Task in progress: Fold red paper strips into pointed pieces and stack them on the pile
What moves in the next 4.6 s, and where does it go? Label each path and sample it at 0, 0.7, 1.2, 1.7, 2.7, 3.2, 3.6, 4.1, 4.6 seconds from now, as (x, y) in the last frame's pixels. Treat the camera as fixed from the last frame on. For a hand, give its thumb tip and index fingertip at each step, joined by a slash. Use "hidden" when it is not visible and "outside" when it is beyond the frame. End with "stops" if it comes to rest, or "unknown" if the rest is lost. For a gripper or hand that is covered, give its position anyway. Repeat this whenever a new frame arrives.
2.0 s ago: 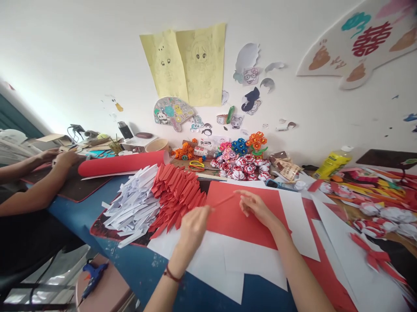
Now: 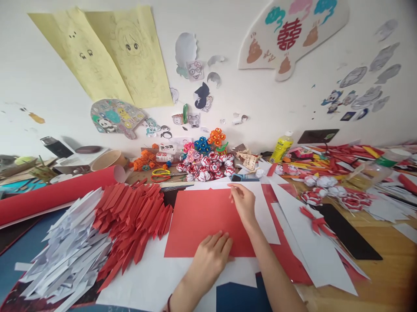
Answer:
red paper sheet: (210, 222) (221, 243) (247, 257) (234, 239) (206, 225) (207, 225) (211, 225) stops
left hand: (233, 255)/(233, 241) (234, 290)/(240, 281) (227, 279)/(229, 261) (187, 215)/(191, 208) (203, 226)/(212, 216) (200, 227)/(211, 215) (204, 231)/(215, 217) (207, 234)/(218, 220) unknown
right hand: (232, 187)/(228, 186) (272, 235)/(275, 218) (283, 256)/(306, 234) (284, 238)/(285, 223) (231, 234)/(228, 214) (232, 235)/(219, 220) (238, 232)/(226, 220) (234, 233)/(227, 224) (235, 234)/(227, 226)

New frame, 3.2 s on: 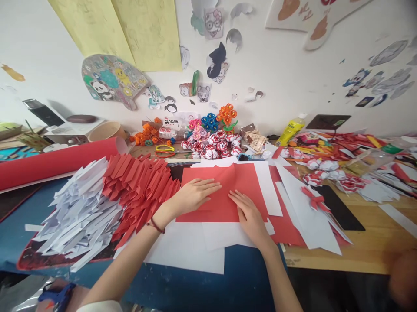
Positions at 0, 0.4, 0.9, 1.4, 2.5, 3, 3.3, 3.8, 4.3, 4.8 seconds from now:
right hand: (240, 207)/(229, 194) (247, 204)/(236, 194) (244, 205)/(237, 197) (244, 205)/(237, 199) (244, 206)/(236, 199) (246, 213)/(228, 203) (246, 213)/(228, 203) (245, 210)/(229, 202) (243, 206)/(231, 195) (243, 207)/(231, 196)

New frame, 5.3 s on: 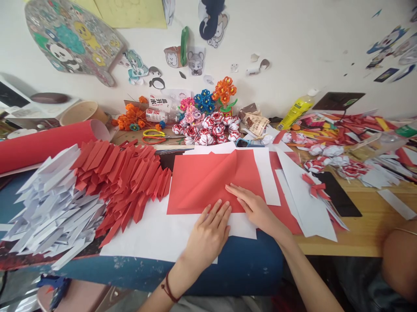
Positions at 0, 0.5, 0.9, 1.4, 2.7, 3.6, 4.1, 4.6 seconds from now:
left hand: (228, 227)/(234, 209) (228, 227)/(234, 208) (221, 223)/(220, 202) (201, 221)/(200, 201) (228, 222)/(233, 204) (227, 222)/(231, 203) (200, 219)/(201, 200) (181, 220)/(180, 202)

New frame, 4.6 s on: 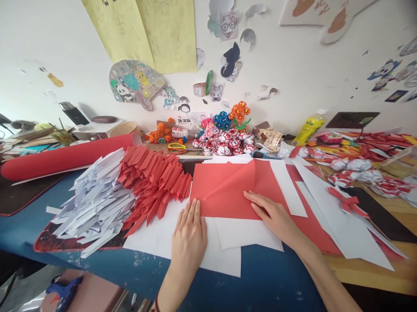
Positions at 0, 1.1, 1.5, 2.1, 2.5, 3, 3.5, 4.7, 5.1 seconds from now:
left hand: (203, 219)/(202, 201) (250, 228)/(255, 212) (249, 226)/(254, 209) (249, 226)/(253, 209) (249, 226)/(253, 209) (249, 225)/(253, 209) (248, 225)/(254, 209) (212, 219)/(210, 202) (206, 220)/(202, 203)

